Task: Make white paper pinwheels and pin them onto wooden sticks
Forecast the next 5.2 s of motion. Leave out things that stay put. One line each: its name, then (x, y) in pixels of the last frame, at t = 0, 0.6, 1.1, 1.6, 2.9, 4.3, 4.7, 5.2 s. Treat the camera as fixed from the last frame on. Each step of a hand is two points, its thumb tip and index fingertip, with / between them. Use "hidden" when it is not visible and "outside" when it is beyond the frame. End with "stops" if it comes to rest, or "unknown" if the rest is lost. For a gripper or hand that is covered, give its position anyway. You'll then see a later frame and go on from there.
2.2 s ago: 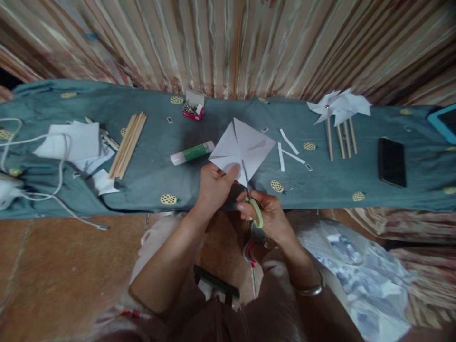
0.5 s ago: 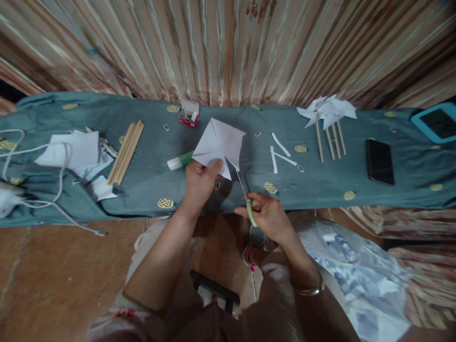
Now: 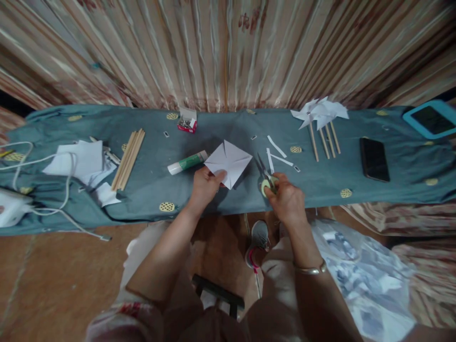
white paper square with diagonal slits: (228, 162) (231, 172) stops
green and white glue stick: (189, 161) (190, 160) (189, 156) (229, 182) (251, 154) (232, 157) (231, 159) (229, 163)
translucent white glue cap: (174, 169) (176, 168) (176, 167) (213, 197) hidden (175, 163) stops
left hand: (227, 172)/(224, 172) (192, 163)/(187, 151) (189, 166)/(187, 161) (223, 187)/(225, 194) (191, 167)/(192, 150) (235, 199)/(237, 181) stops
right hand: (267, 187)/(272, 175) (267, 183)/(268, 176) (258, 174)/(257, 169) (221, 192)/(220, 184) (249, 157)/(249, 166) (230, 170)/(237, 169) (230, 171)/(237, 169) (229, 174)/(234, 170)

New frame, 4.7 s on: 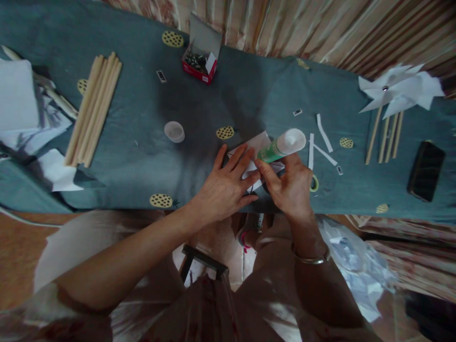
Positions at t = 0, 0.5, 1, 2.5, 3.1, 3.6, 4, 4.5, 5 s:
green and white glue stick: (277, 148) (272, 153) (278, 155) (280, 151) (283, 147) (276, 148) (279, 151) (295, 146) (334, 150)
translucent white glue cap: (174, 132) (174, 132) (174, 132) (174, 132) (174, 132) (174, 132) (174, 132) (174, 132) (197, 141)
left hand: (254, 198)/(259, 173) (254, 197)/(256, 176) (254, 198)/(258, 174) (253, 197)/(261, 171) (253, 197)/(262, 172) (253, 197)/(260, 173) (253, 197)/(261, 173) (253, 196)/(262, 174) (221, 150)/(220, 121)
right hand: (258, 160)/(265, 158) (256, 166)/(262, 159) (260, 167)/(267, 159) (260, 166)/(266, 161) (261, 162)/(266, 155) (256, 163)/(262, 159) (259, 166)/(265, 163) (271, 156)/(277, 155) (326, 145)/(311, 150)

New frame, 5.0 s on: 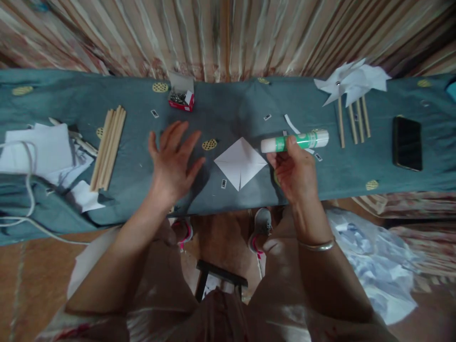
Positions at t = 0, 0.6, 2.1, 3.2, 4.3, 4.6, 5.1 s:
green and white glue stick: (296, 142) (276, 156) (287, 158) (284, 159) (217, 155) (184, 145) (186, 148)
translucent white glue cap: (186, 155) (213, 159) (233, 151) (250, 163) (194, 163) (165, 156) (169, 160)
left hand: (206, 159)/(202, 138) (219, 168)/(212, 151) (236, 149)/(234, 147) (253, 169)/(242, 156) (210, 168)/(202, 155) (178, 157)/(170, 145) (229, 183)/(233, 178)
right hand: (288, 139)/(280, 145) (277, 152)/(274, 155) (286, 156)/(285, 160) (278, 159)/(277, 161) (239, 167)/(238, 167) (252, 177)/(249, 174) (255, 182)/(247, 170)

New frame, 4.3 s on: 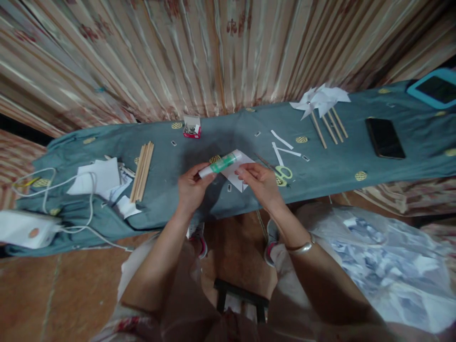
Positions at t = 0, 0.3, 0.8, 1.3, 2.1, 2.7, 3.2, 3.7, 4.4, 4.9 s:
green and white glue stick: (222, 164) (197, 162) stops
translucent white glue cap: (205, 172) (183, 171) stops
left hand: (217, 174)/(210, 166) (192, 171)/(186, 163) (234, 186)/(237, 183) (232, 184)/(237, 183) (236, 191)/(241, 188) stops
right hand: (237, 169)/(238, 171) (251, 178)/(249, 177) (255, 183)/(247, 174) (254, 184)/(248, 175) (246, 187)/(244, 188) (248, 186)/(246, 184) (249, 186)/(244, 182) (249, 186)/(244, 182) (248, 187)/(238, 179) (255, 183)/(246, 170)

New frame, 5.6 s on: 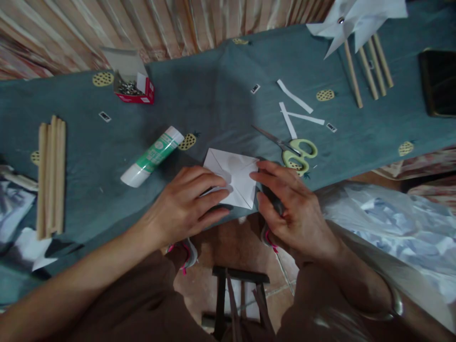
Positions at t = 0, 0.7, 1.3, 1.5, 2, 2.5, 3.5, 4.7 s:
left hand: (227, 208)/(231, 195) (223, 211)/(227, 209) (222, 213)/(227, 209) (222, 214)/(227, 207) (221, 217)/(232, 210) (225, 215)/(231, 209) (225, 216)/(231, 212) (223, 216)/(233, 214)
right hand: (261, 195)/(248, 179) (251, 212)/(237, 190) (246, 208)/(239, 209) (242, 203)/(238, 205) (241, 198)/(239, 201) (241, 199)/(238, 199) (236, 199)/(235, 196) (240, 199)/(230, 194)

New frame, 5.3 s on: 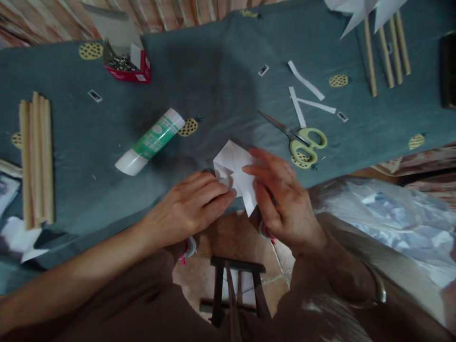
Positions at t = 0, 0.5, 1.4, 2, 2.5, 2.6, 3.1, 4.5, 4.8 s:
white paper square with diagonal slits: (236, 175) (234, 174) (231, 173) (232, 174) (238, 182) (239, 183) (238, 185) (236, 177) (236, 176)
left hand: (226, 204)/(235, 203) (221, 198)/(228, 195) (233, 209)/(239, 201) (232, 208)/(235, 201) (232, 214)/(230, 214) (233, 218)/(231, 217) (233, 220)/(244, 209) (235, 212)/(242, 202) (234, 210)/(241, 201)
right hand: (258, 188)/(239, 172) (260, 187)/(242, 169) (261, 203)/(247, 185) (265, 205)/(245, 187) (256, 203)/(245, 203) (253, 203)/(245, 207) (249, 198)/(245, 203) (249, 194)/(246, 200) (249, 194)/(246, 199)

